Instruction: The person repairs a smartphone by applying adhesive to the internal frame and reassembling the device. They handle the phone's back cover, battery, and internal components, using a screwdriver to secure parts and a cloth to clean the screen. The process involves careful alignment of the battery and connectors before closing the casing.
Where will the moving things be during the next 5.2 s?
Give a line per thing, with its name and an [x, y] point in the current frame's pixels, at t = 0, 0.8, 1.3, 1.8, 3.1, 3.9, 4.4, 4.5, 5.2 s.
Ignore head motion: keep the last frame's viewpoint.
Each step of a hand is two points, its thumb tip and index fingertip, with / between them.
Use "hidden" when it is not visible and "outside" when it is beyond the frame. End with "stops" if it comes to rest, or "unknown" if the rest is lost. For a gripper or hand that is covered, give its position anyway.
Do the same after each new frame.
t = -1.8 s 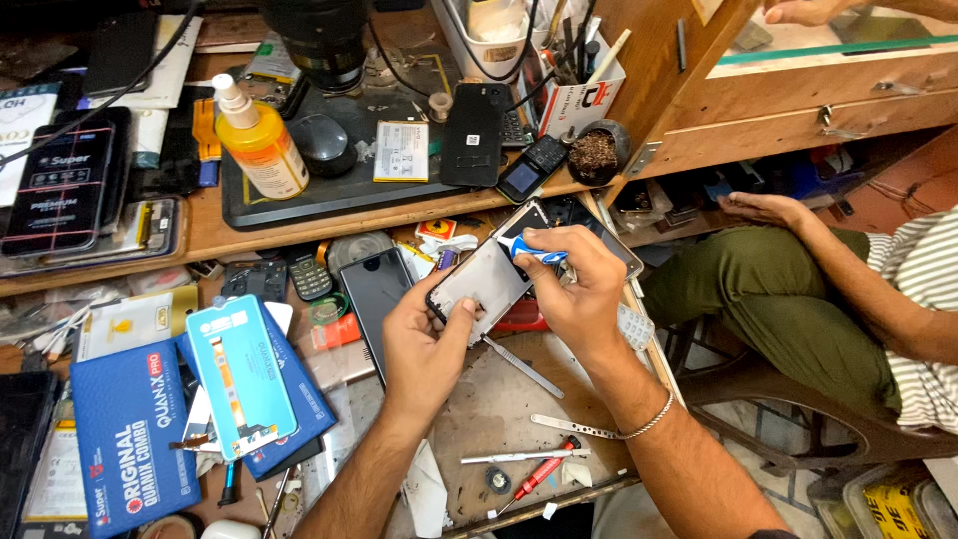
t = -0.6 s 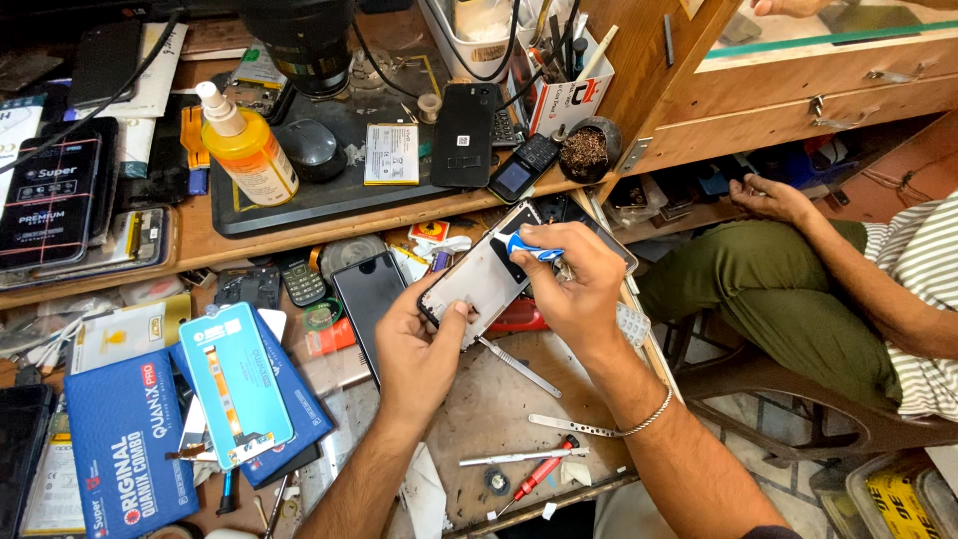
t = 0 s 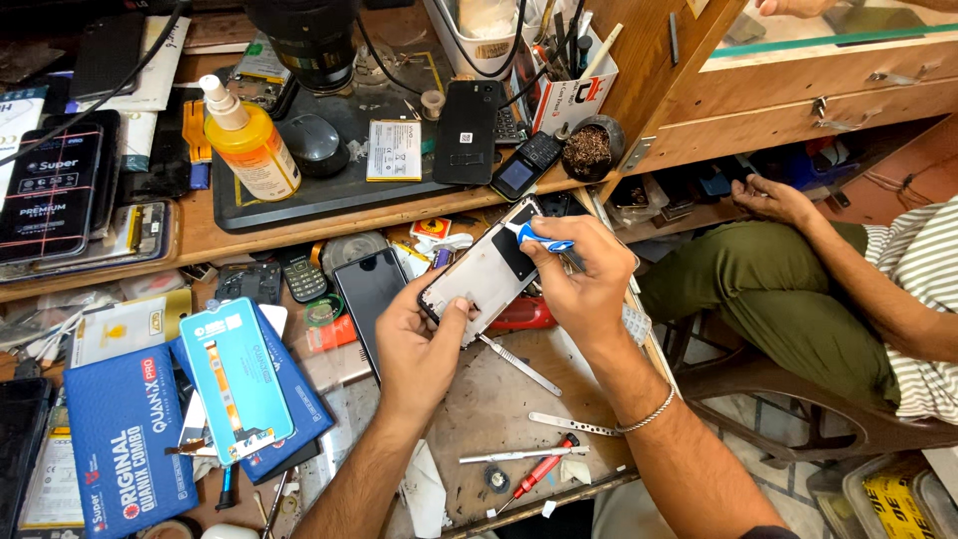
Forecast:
blue and white glue tube: [539, 238] [553, 230] [556, 228] [554, 233] [568, 222] [574, 218] [577, 216] [577, 216] [595, 206]
right hand: [527, 240]/[539, 224] [538, 229]/[552, 215] [539, 227]/[555, 214] [538, 234]/[552, 218] [553, 222]/[570, 207] [561, 216]/[576, 203] [562, 214]/[578, 201] [562, 214]/[577, 202] [585, 210]/[597, 197]

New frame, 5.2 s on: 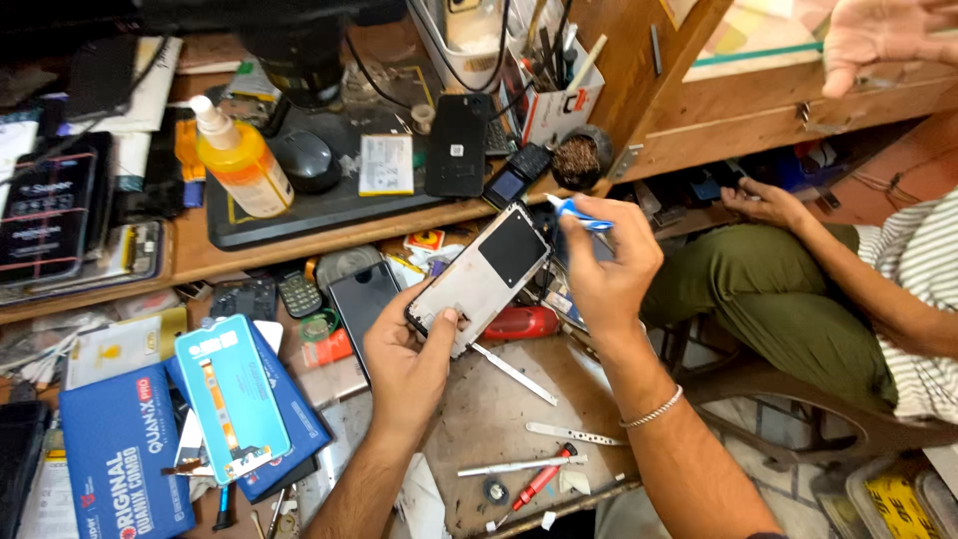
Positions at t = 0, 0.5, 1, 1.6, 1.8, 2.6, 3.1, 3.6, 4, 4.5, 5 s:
white phone frame with black patch: [479, 280] [490, 289] [488, 282] [470, 313] [442, 307] [454, 324] [462, 328] [461, 328] [438, 308] [440, 312] [418, 310]
blue and white glue tube: [579, 216] [581, 212] [581, 209] [511, 229] [535, 208] [500, 268] [503, 264] [494, 273] [475, 302] [467, 308] [485, 290]
left hand: [450, 313]/[444, 284] [458, 318]/[455, 296] [462, 316]/[460, 296] [435, 294]/[459, 262] [393, 291]/[425, 253] [386, 306]/[444, 266] [395, 304]/[455, 270] [393, 307]/[450, 269] [358, 298]/[418, 257] [363, 300]/[414, 258] [328, 298]/[406, 253]
right hand: [570, 219]/[581, 206] [609, 211]/[583, 201] [608, 208]/[589, 193] [532, 222]/[507, 212] [545, 206]/[536, 198] [489, 274]/[492, 254] [492, 270]/[497, 259] [484, 278]/[488, 264] [474, 307]/[466, 289] [455, 316]/[464, 303] [475, 298]/[480, 284]

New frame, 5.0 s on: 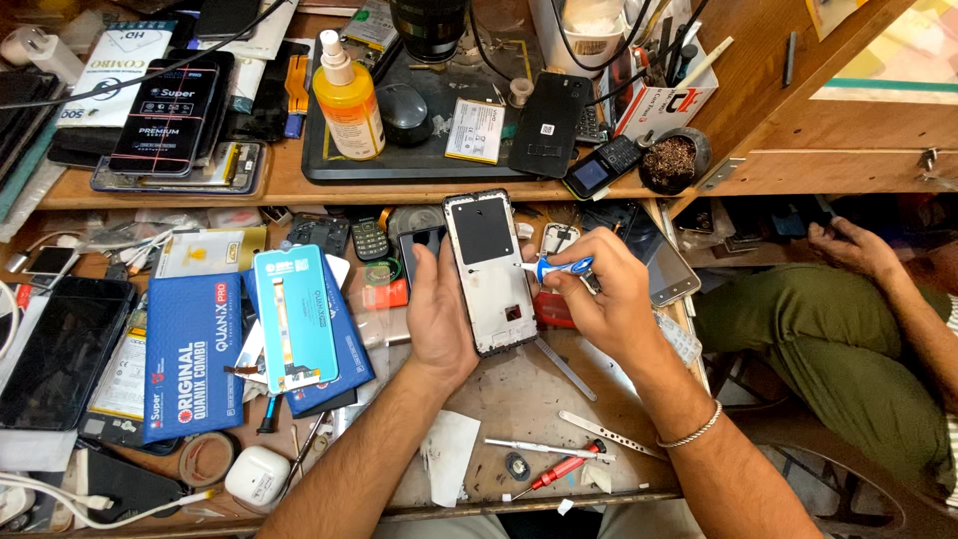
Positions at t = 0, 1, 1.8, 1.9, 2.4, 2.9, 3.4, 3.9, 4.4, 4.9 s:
white phone frame with black patch: [491, 273] [416, 232] [401, 226] [396, 225] [205, 187] [254, 188] [272, 205] [418, 239] [449, 252] [423, 239]
blue and white glue tube: [561, 268] [596, 213] [532, 270] [532, 270] [532, 270] [532, 270] [532, 270] [532, 270] [532, 270] hidden
replacement phone screen with turquoise backing: [295, 317] [295, 317] [295, 317] [295, 317] [295, 317] [346, 325] [372, 321] [557, 225] [561, 198] [535, 238]
left hand: [410, 242]/[490, 215] [316, 225]/[401, 176] [341, 202]/[407, 159] [328, 203]/[397, 156] [101, 214]/[175, 106] [156, 197]/[224, 110] [176, 196]/[252, 118] [357, 206]/[441, 182] [412, 224]/[452, 205] [386, 215]/[422, 192]
right hand: [549, 274]/[559, 260] [605, 229]/[604, 195] [560, 241]/[568, 218] [551, 243]/[555, 224] [332, 326]/[361, 268] [355, 322]/[382, 291] [376, 310]/[386, 292] [599, 238]/[543, 224] [557, 268]/[588, 163] [546, 298]/[554, 202]

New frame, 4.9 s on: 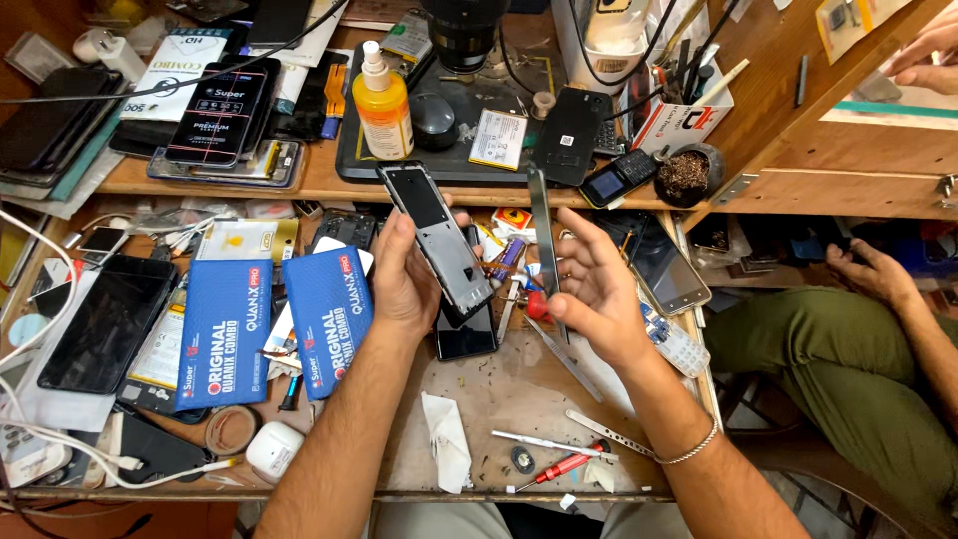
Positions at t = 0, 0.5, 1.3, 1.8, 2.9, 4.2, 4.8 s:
white phone frame with black patch: [436, 240] [447, 237] [479, 236] [485, 236] [485, 249] hidden hidden
replacement phone screen with turquoise backing: [542, 240] [527, 252] [610, 238] [589, 247] [516, 250] [528, 245] [532, 242]
left hand: [401, 214]/[437, 195] [420, 220]/[437, 193] [481, 243]/[483, 226] [494, 242]/[483, 209] [492, 246]/[483, 213] [471, 234]/[470, 212] [467, 220]/[469, 199]
right hand: [551, 302]/[563, 210] [536, 315]/[545, 224] [538, 301]/[537, 241] [531, 303]/[530, 240] [513, 299]/[513, 254] [558, 263]/[556, 243] [568, 258]/[567, 246]

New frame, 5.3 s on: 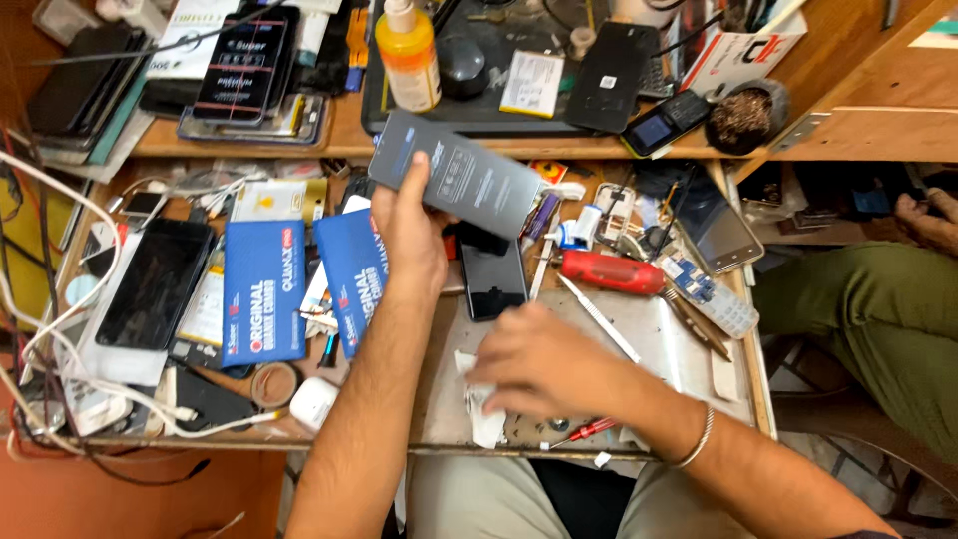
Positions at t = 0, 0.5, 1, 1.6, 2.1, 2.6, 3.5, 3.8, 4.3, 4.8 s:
replacement phone screen with turquoise backing: [455, 174] [485, 221] [510, 244] [565, 257] [565, 260] [574, 269] [565, 256] [566, 267] [531, 230] [461, 180]
white cleaning cloth: [481, 404] [476, 423] [645, 218] [609, 205] [555, 225] [564, 239] [598, 200] [598, 182] [555, 206] [564, 228]
left hand: [418, 157]/[422, 146] [455, 177]/[471, 181] [499, 212]/[500, 200] [561, 234]/[562, 231] [563, 251]/[570, 228] [564, 250]/[575, 224] [562, 227]/[565, 226] [567, 232]/[570, 221] [535, 212]/[536, 194] [429, 165]/[414, 142]
right hand: [494, 412]/[479, 385] [480, 425]/[488, 420] [624, 208]/[639, 226] [597, 220]/[618, 204] [561, 247]/[567, 227] [585, 240]/[583, 230] [615, 200]/[602, 181] [623, 193]/[616, 174] [580, 223]/[569, 216] [594, 238]/[577, 216]

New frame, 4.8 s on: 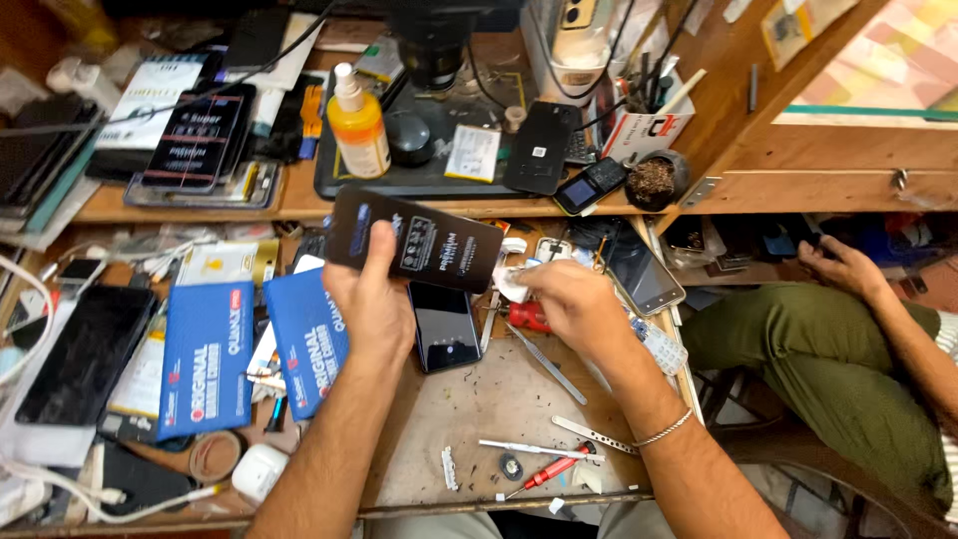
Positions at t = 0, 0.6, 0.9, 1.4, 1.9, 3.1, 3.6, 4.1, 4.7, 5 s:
white phone frame with black patch: hidden hidden [509, 261] [531, 279] [513, 312] hidden hidden hidden hidden hidden
replacement phone screen with turquoise backing: [415, 241] [469, 257] [509, 257] [531, 278] [513, 318] [481, 345] [484, 317] [480, 307] [410, 273] [407, 276]
white cleaning cloth: [513, 281] [541, 239] [577, 232] [593, 224] [539, 266] [505, 266] [557, 251] [523, 248] [480, 294] [494, 308]
left hand: [383, 229]/[369, 208] [431, 250]/[421, 222] [478, 268]/[446, 212] [506, 288]/[500, 276] [520, 297]/[519, 269] [503, 290]/[506, 276] [491, 271]/[493, 266] [481, 261]/[482, 255] [368, 222]/[376, 217] [358, 222]/[370, 218]
right hand: [544, 289]/[526, 270] [540, 273]/[545, 270] [576, 261]/[589, 253] [589, 273]/[608, 248] [547, 294]/[550, 285] [547, 297]/[528, 289] [573, 266]/[580, 251] [526, 280]/[526, 250] [495, 320]/[485, 298] [495, 323]/[493, 308]

